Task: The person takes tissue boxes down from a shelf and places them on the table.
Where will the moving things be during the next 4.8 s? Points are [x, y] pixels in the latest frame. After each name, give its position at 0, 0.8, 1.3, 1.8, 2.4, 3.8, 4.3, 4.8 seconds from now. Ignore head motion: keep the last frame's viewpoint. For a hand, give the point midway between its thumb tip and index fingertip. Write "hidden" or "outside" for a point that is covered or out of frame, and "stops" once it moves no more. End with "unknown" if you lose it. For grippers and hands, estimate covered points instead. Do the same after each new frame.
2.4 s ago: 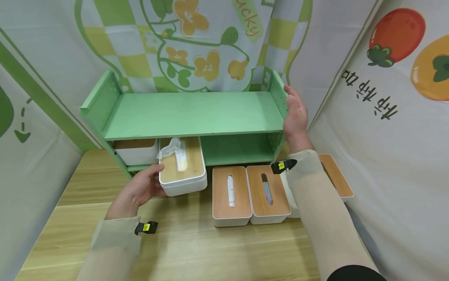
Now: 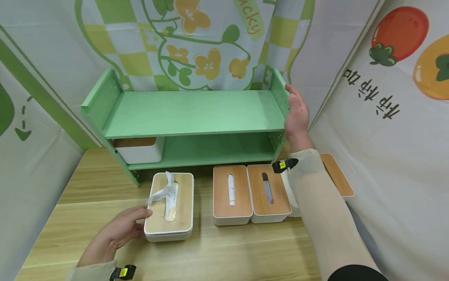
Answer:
white tissue box with pale bamboo lid: [170, 205] [167, 203] [172, 201] [181, 197] [193, 195] stops
left hand: [150, 209] [144, 199] [149, 196] [158, 191] [170, 189] [172, 197] stops

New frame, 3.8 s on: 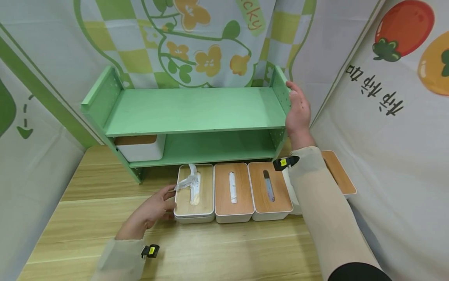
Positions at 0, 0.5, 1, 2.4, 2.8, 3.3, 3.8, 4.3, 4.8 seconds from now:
white tissue box with orange-brown wooden lid: [140, 147] [140, 147] [140, 147] [140, 147] [145, 145] [146, 146] [147, 148] [148, 151] [149, 153]
left hand: [173, 195] [172, 196] [172, 196] [154, 150] [155, 138] [158, 138] [161, 141] [163, 145] [164, 147]

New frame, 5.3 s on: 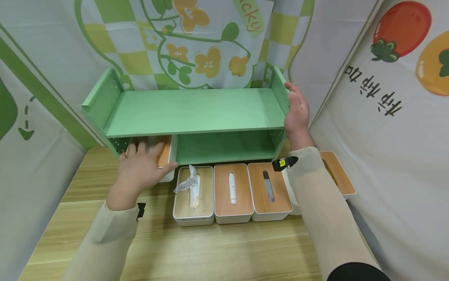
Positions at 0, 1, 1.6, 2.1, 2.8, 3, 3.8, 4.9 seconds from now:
white tissue box with orange-brown wooden lid: [150, 155] [150, 157] [150, 159] [150, 161] [147, 166] [146, 169] [142, 190] [143, 202]
left hand: [165, 152] [129, 156] [127, 157] [128, 157] [127, 161] [125, 163] [122, 184] [126, 198]

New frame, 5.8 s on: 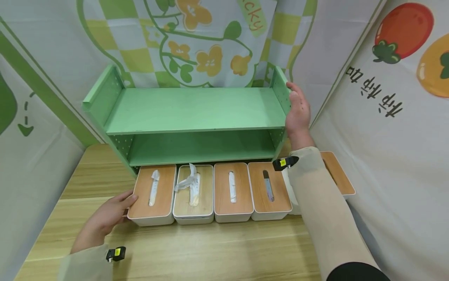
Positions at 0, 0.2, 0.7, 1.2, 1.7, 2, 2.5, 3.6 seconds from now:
left hand: [133, 191] [134, 190] [135, 192] [152, 189] [195, 212] [196, 213] stops

